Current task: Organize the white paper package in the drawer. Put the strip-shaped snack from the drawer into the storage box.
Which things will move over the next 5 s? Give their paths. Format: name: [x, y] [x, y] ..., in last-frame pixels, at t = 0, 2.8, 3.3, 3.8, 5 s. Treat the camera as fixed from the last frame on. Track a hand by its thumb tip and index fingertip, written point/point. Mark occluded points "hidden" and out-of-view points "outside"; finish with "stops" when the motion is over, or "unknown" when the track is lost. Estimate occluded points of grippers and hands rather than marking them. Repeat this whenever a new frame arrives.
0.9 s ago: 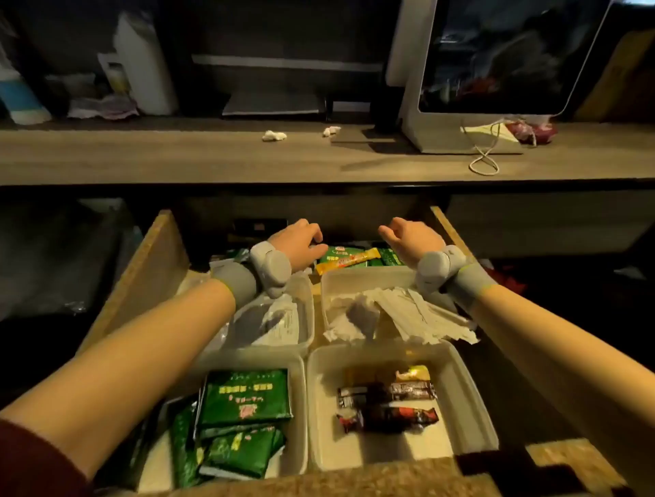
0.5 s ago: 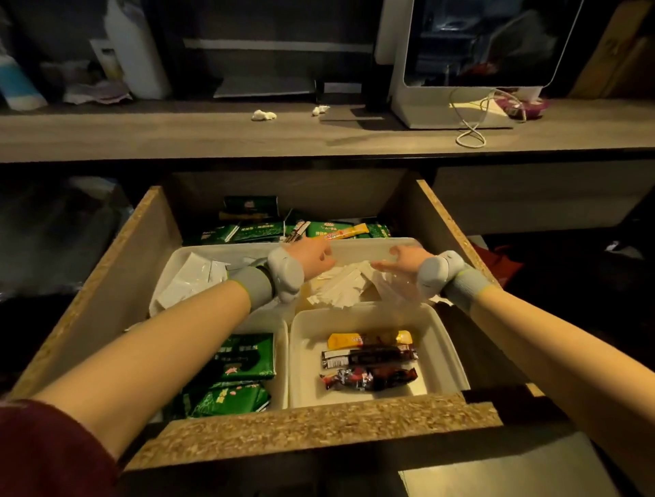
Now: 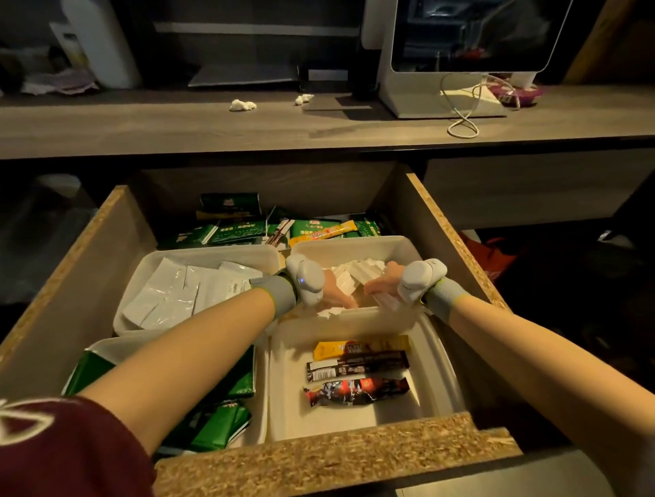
bunch of white paper-wrapped sticks: [355, 279] [357, 291] [339, 287] stops
yellow stick sachet: [323, 234] [323, 234] [321, 234] [311, 240] [331, 305]
brown stick sachets: [279, 233] [279, 233] [282, 232] [281, 232] [291, 251]
left hand: [355, 306]/[331, 308] [335, 286]/[342, 273] [285, 223]/[289, 222] [283, 236]/[280, 216] [306, 247]/[309, 253]
right hand: [361, 288]/[378, 282] [374, 282]/[367, 277] [350, 220]/[349, 223] [323, 234]/[327, 228] [370, 298]/[365, 305]

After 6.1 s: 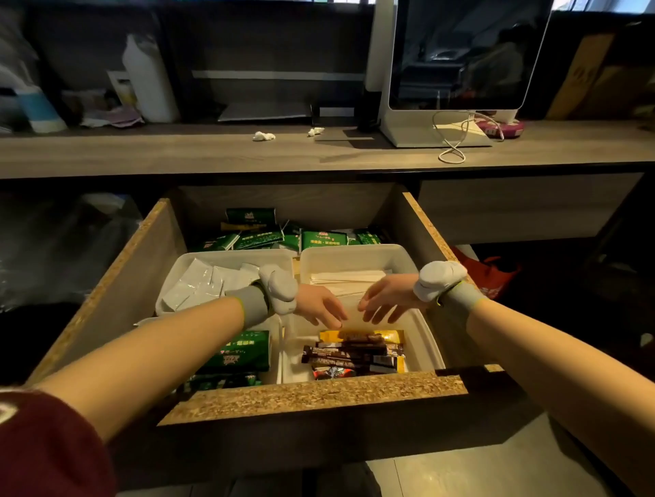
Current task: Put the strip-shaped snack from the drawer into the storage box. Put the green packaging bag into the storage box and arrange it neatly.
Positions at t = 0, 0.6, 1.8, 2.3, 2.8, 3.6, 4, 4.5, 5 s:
yellow stick sachet: [242, 226] [242, 226] [251, 219] [254, 214] [291, 258] [350, 335] [357, 335] stops
left hand: [340, 325]/[345, 318] [218, 218]/[223, 218] [231, 218]/[232, 213] [232, 205]/[232, 200] [258, 254]/[272, 241] [309, 334]/[319, 328] [300, 264]/[299, 270] [254, 240]/[256, 224] [265, 253]/[258, 233]
right hand: [360, 308]/[358, 312] [289, 218]/[287, 223] [272, 229]/[276, 213] [269, 230]/[268, 223] [315, 268]/[320, 269] [377, 335]/[374, 327] [347, 265]/[349, 270] [324, 228]/[327, 230] [319, 246]/[320, 234]

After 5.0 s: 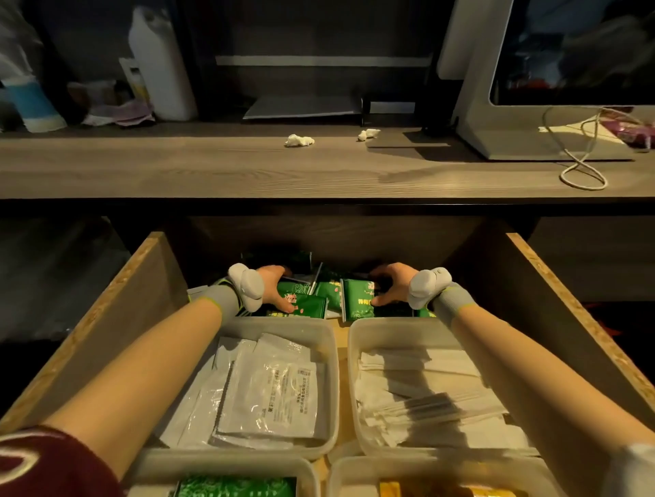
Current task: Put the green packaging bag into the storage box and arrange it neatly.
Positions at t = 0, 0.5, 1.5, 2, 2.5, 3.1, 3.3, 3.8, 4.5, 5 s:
bunch of green packets: [299, 301] [289, 290] [251, 342] [257, 397] [255, 408] [278, 446] [274, 434] [268, 439] [296, 490] [341, 486]
bunch of green packets: [366, 298] [364, 279] [359, 300] [322, 363] [337, 371] [326, 379] [317, 368] [303, 395] [328, 435] [368, 431]
pile of green packets: [235, 487] [235, 487] [235, 487] [235, 487] [235, 487] [235, 487] [235, 487] [235, 487] [235, 487] outside
left hand: [294, 306]/[286, 272] [290, 282]/[281, 261] [238, 309]/[224, 281] [244, 337]/[258, 311] [222, 338]/[234, 316] [272, 333]/[287, 327] [271, 342]/[276, 302] [264, 339]/[283, 339] [204, 480]/[201, 487] outside/[235, 471]
right hand: [371, 302]/[371, 278] [364, 279]/[367, 265] [367, 303]/[365, 301] [332, 368]/[313, 391] [343, 366]/[328, 384] [326, 367]/[309, 393] [317, 365]/[303, 374] [299, 377]/[284, 399] [307, 398]/[302, 442] [345, 400]/[343, 440]

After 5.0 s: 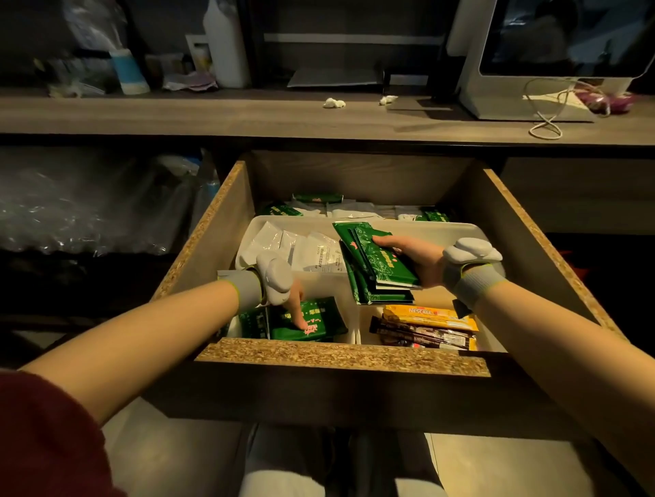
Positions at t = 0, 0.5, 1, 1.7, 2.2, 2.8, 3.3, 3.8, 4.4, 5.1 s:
bunch of green packets: [366, 277] [367, 274] [298, 295] [291, 299] [299, 305] [301, 310] [306, 308] stops
bunch of green packets: [382, 257] [380, 255] [317, 281] [304, 303] [315, 309] [316, 312] [320, 308] stops
pile of green packets: [305, 321] [300, 318] [248, 309] [257, 312] [266, 309] [271, 310] [285, 306] [278, 308] [284, 312] [286, 313]
left hand: [309, 324]/[298, 300] [319, 318]/[308, 297] [263, 299]/[259, 295] [275, 300]/[277, 308] [289, 271]/[285, 297] [283, 297]/[276, 289] [297, 295]/[302, 280] [285, 287]/[279, 295] [304, 289]/[292, 289] [286, 302]/[279, 307]
right hand: [369, 242]/[367, 263] [367, 239]/[365, 260] [311, 266]/[309, 276] [285, 293]/[289, 312] [295, 286]/[296, 311] [306, 302]/[315, 295] [325, 311]/[316, 311] [317, 293]/[320, 310] [299, 302]/[311, 312] [306, 298]/[316, 309]

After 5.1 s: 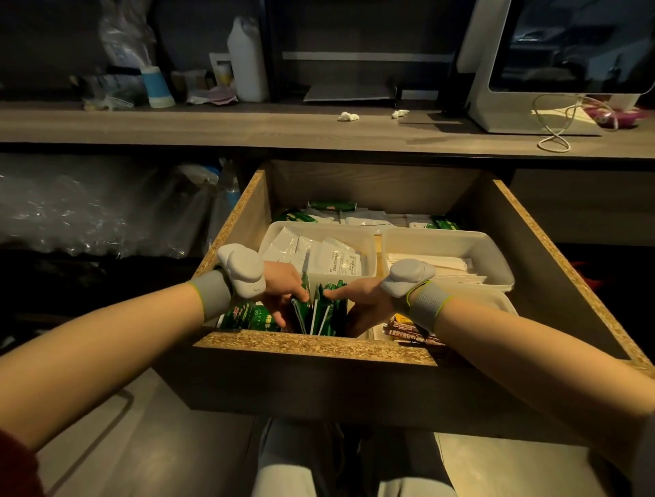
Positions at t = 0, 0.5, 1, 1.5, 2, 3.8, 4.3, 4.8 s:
bunch of green packets: [325, 310] [325, 310] [327, 310] [333, 310] [320, 317] [286, 313] [278, 313] [278, 313]
bunch of green packets: [338, 313] [337, 310] [339, 311] [348, 312] [339, 320] [300, 316] stops
pile of green packets: [305, 312] [308, 310] [307, 310] [315, 309] [307, 318] [266, 316] [252, 311] [252, 311]
left hand: [305, 302]/[299, 305] [312, 305]/[301, 313] [316, 305]/[303, 299] [311, 324]/[300, 321] [278, 308]/[295, 311] [282, 290]/[267, 294] [283, 236]/[274, 243] [288, 213]/[279, 216]
right hand: [323, 299]/[332, 310] [325, 309]/[331, 314] [332, 328]/[329, 313] [357, 310]/[360, 303] [326, 296]/[325, 299] [294, 299]/[298, 311] [339, 240]/[331, 245] [356, 192]/[356, 207]

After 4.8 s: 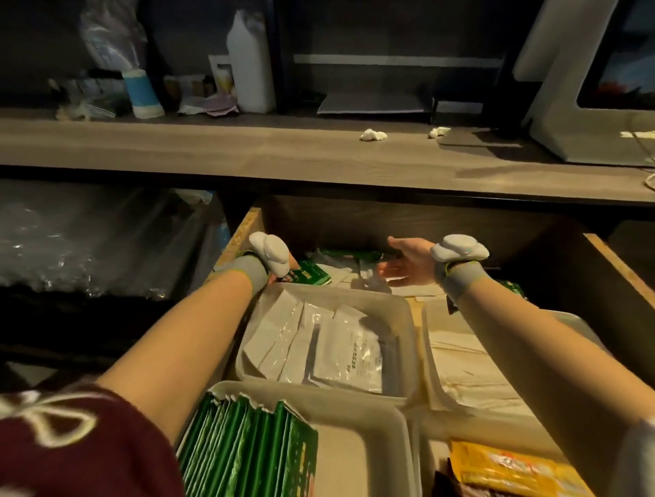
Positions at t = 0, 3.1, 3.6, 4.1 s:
small bunch of green packets: [306, 274] [331, 444] stops
left hand: [291, 264]/[280, 263] [376, 298]/[363, 316] [457, 269]/[445, 275] [464, 281]/[453, 289]
right hand: [385, 241]/[382, 256] [452, 314]/[443, 322] unknown

